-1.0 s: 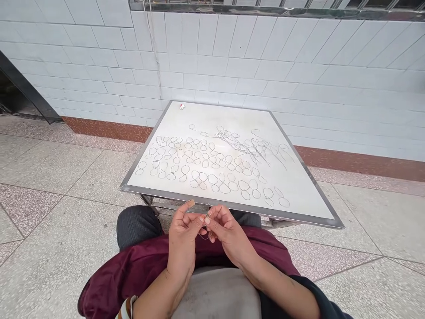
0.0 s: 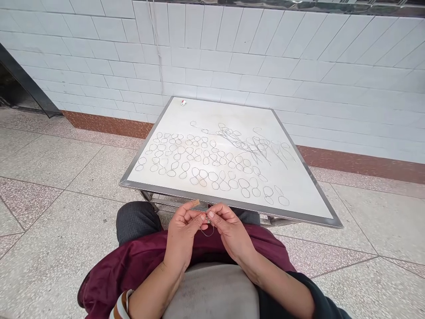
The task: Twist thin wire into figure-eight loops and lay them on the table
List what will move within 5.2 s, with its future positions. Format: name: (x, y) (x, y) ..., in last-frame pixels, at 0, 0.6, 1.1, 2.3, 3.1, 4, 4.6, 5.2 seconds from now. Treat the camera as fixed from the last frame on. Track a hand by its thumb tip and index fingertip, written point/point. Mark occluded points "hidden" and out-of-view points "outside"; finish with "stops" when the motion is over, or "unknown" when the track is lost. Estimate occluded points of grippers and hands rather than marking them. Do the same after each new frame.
thin wire figure-eight loop: (207, 227) (204, 230) (201, 229) (193, 222) (203, 222) stops
left hand: (204, 214)/(199, 203) (207, 219)/(199, 202) (205, 220)/(199, 205) (189, 209)/(182, 197) (200, 214)/(189, 198) (195, 210)/(191, 200) (198, 214)/(194, 203) (200, 217)/(196, 205)
right hand: (210, 212)/(211, 216) (205, 213)/(199, 213) (201, 213)/(197, 218) (197, 213)/(196, 206) (200, 214)/(202, 214) (201, 214)/(202, 215) (204, 216)/(204, 217) (201, 218)/(203, 219)

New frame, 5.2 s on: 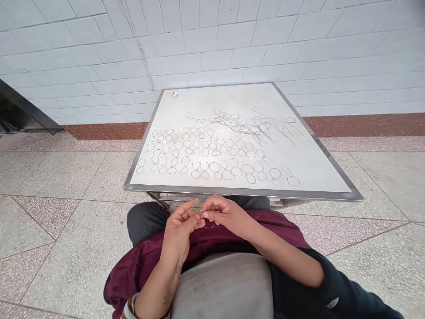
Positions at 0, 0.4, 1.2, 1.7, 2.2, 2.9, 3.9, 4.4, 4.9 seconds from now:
thin wire figure-eight loop: (207, 220) (205, 221) (205, 224) (208, 227) (212, 234) (215, 235) (210, 230) (211, 229) (207, 226)
left hand: (202, 213)/(198, 201) (202, 212)/(197, 200) (203, 216)/(198, 199) (207, 219)/(200, 197) (212, 222)/(194, 197) (217, 224)/(193, 195) (207, 226)/(188, 196) (210, 224)/(186, 198) (204, 221)/(183, 197)

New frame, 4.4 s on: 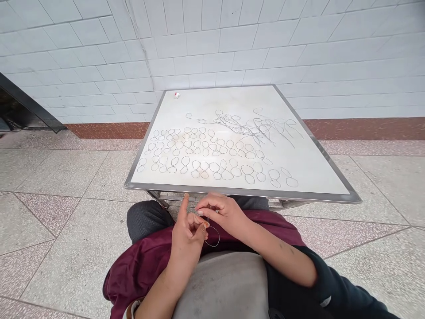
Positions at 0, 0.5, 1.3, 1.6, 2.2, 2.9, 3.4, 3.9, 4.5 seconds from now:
thin wire figure-eight loop: (209, 227) (206, 223) (201, 221) (198, 219) (198, 219) (200, 219) (197, 219) (202, 229) (195, 231)
left hand: (208, 222)/(185, 196) (203, 218)/(182, 195) (194, 215)/(181, 196) (192, 213)/(180, 196) (195, 213)/(186, 195) (193, 213)/(184, 198) (192, 214)/(183, 197) (199, 225)/(191, 201) (194, 226)/(184, 206)
right hand: (199, 210)/(197, 213) (206, 197)/(200, 203) (202, 214)/(201, 217) (205, 208)/(201, 211) (204, 207)/(200, 216) (207, 208)/(202, 211) (204, 209)/(199, 212) (200, 221)/(202, 225) (197, 235)/(194, 226)

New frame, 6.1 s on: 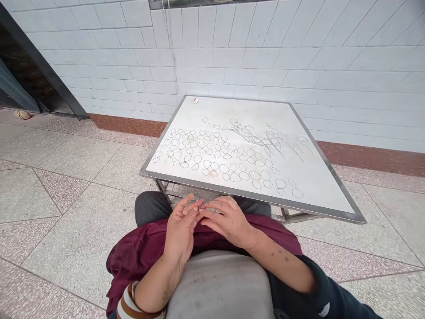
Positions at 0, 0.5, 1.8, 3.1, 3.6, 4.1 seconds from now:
thin wire figure-eight loop: (201, 210) (203, 209) (204, 203) (213, 201) (214, 207) (215, 215)
left hand: (197, 205)/(192, 196) (200, 206)/(195, 194) (205, 200)/(195, 185) (208, 194)/(203, 186) (210, 202)/(204, 190) (210, 211)/(207, 196)
right hand: (204, 220)/(202, 212) (205, 208)/(207, 207) (206, 201)/(209, 203) (219, 198)/(218, 200) (217, 202)/(217, 204) (218, 210)/(220, 210)

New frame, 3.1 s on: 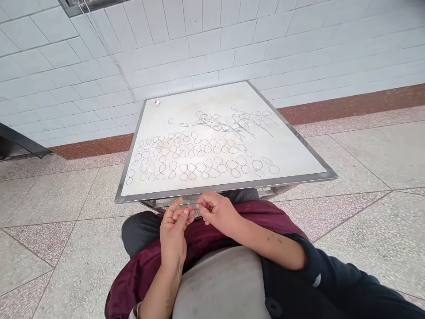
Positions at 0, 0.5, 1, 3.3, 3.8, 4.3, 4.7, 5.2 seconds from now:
thin wire figure-eight loop: (196, 213) (197, 221) (201, 228) (251, 148) stops
thin wire with loop and straight tail: (269, 116) (269, 116) (269, 116) (269, 116) (269, 116) (254, 116) (213, 155) (199, 173)
left hand: (187, 209)/(181, 199) (190, 218)/(183, 205) (194, 227)/(187, 210) unknown
right hand: (200, 208)/(199, 211) (197, 215)/(198, 217) (200, 224)/(203, 223) (268, 139)/(268, 144) (268, 116)/(270, 114) (263, 118)/(259, 117) (228, 160)/(219, 157) (208, 177)/(202, 173)

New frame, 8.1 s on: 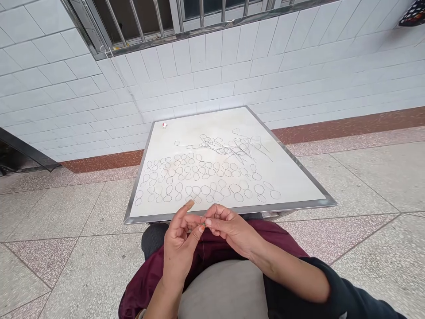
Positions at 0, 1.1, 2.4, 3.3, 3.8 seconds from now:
thin wire with loop and straight tail: (203, 232) (214, 244) (207, 229) (205, 228) (202, 227)
left hand: (202, 226)/(191, 203) (207, 226)/(199, 202) (201, 216)/(185, 195) (198, 214)/(185, 198) (187, 213)/(176, 199)
right hand: (205, 221)/(209, 221) (206, 219)/(207, 223) (202, 211)/(204, 206) (200, 210)/(199, 200) (204, 227)/(194, 218)

